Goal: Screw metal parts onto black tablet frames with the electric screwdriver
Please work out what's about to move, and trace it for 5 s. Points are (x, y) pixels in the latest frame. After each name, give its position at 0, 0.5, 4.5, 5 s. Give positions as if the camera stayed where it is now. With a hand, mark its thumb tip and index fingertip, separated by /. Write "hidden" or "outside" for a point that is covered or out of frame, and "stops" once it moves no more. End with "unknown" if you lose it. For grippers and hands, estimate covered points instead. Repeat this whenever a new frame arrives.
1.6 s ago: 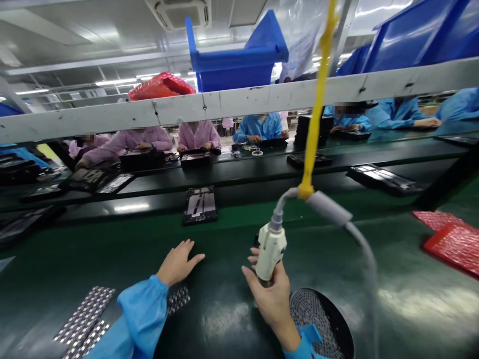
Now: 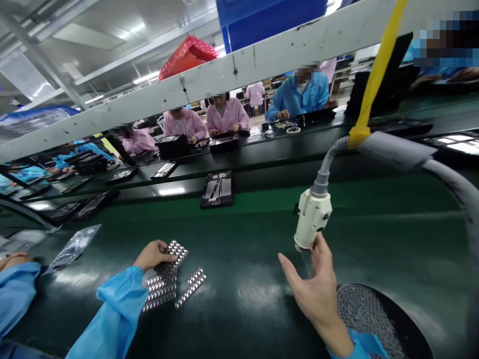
white electric screwdriver: (312, 218) (311, 216) (333, 199) (333, 199)
small panel of metal parts: (174, 255) (176, 244) hidden hidden
red bubble wrap bag: (187, 57) (187, 57) (186, 69) (188, 69)
left hand: (175, 258)/(166, 249) (167, 249)/(165, 245) (164, 65)/(157, 82) (155, 82)/(145, 92)

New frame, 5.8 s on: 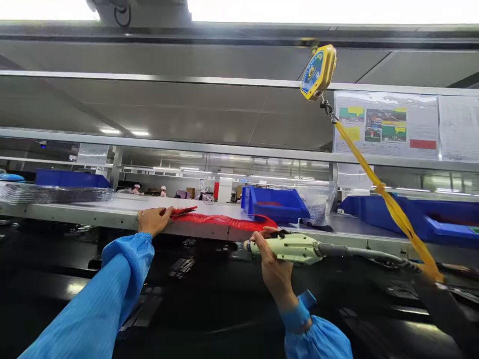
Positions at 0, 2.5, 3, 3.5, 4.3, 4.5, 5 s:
white electric screwdriver: (288, 248) hidden outside stops
dark panel of metal parts: hidden (180, 202) (180, 190) outside outside outside outside
left hand: (170, 208)/(166, 213) (180, 202)/(174, 209) (181, 186)/(179, 189) outside outside outside outside

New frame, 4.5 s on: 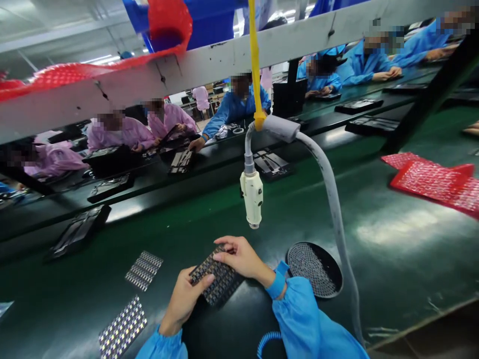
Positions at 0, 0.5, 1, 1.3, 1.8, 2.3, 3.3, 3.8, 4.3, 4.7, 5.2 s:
dark panel of metal parts: (217, 276) (220, 278) (224, 272) (223, 267) (217, 262) (213, 256) (215, 281) (223, 279) (221, 269) (218, 269) (218, 258)
left hand: (211, 273)/(212, 268) (202, 268)/(203, 275) (205, 271)/(204, 282) (206, 267)/(208, 276) (205, 268)/(208, 273) (203, 263)/(207, 274) (198, 263)/(203, 262) (200, 270)/(203, 281) (203, 267)/(208, 275) stops
right hand: (215, 256)/(215, 243) (219, 258)/(215, 250) (219, 253)/(215, 255) (219, 249)/(215, 249) (220, 248)/(217, 246) (216, 251)/(218, 247) (213, 270)/(218, 268) (216, 261)/(221, 263) (217, 254)/(219, 255) (216, 255)/(217, 256) (218, 249)/(220, 250)

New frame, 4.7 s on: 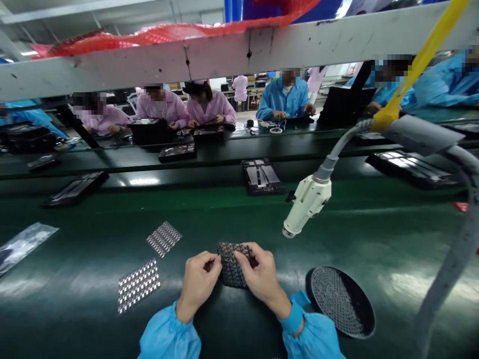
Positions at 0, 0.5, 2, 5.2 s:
dark panel of metal parts: (236, 264) (237, 254) (182, 257) (194, 277)
red bubble wrap bag: (172, 33) (172, 33) (172, 33) (80, 81)
left hand: (220, 260)/(222, 269) (219, 259)/(220, 268) (172, 266)/(174, 272) (142, 154)/(96, 87)
right hand: (238, 251)/(237, 251) (241, 246)/(242, 247) (178, 252)/(188, 253) (284, 211)/(289, 207)

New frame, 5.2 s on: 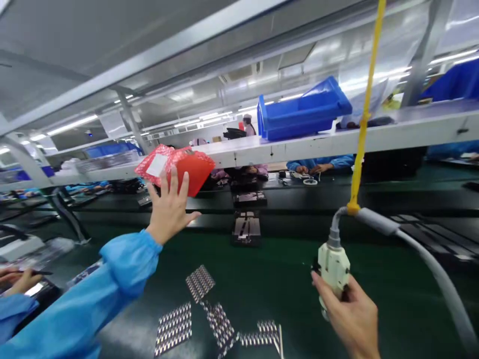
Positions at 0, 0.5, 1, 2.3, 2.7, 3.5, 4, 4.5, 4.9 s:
white electric screwdriver: (333, 274) (349, 302) (372, 343) outside outside outside outside outside (407, 336)
dark panel of metal parts: (221, 327) (221, 327) (221, 327) (221, 327) (221, 327) (221, 327) (221, 327) (204, 326) (194, 325)
red bubble wrap bag: (176, 168) (186, 138) hidden (190, 161) stops
black tablet frame: (246, 227) (246, 227) (246, 227) (226, 229) (229, 239) (254, 307) outside outside outside
left hand: (199, 209)/(188, 176) (190, 132)/(177, 129) (269, 293)/(272, 274) (214, 244)/(222, 237) (226, 244)/(226, 236) unknown

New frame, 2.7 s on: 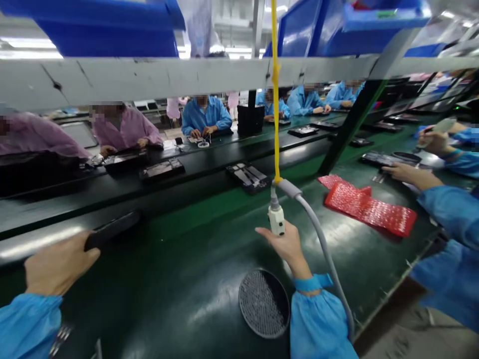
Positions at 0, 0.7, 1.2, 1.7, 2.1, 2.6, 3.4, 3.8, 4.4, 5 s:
white electric screwdriver: (277, 221) (264, 255) (258, 255) (259, 254) (243, 247) (244, 249) (244, 251) (245, 255) (246, 257) (211, 268)
black tablet frame: (109, 231) (152, 287) (196, 344) (203, 331) stops
narrow strip of metal parts: hidden outside outside outside outside hidden hidden (135, 358) (146, 341) outside
right hand: (258, 226)/(267, 224) (238, 261)/(241, 248) (233, 261)/(237, 250) (230, 261)/(236, 247) (205, 261)/(215, 242) (206, 264)/(216, 245) (207, 266)/(216, 250) (207, 271)/(214, 254) (207, 273)/(215, 252) (168, 294)/(176, 269)

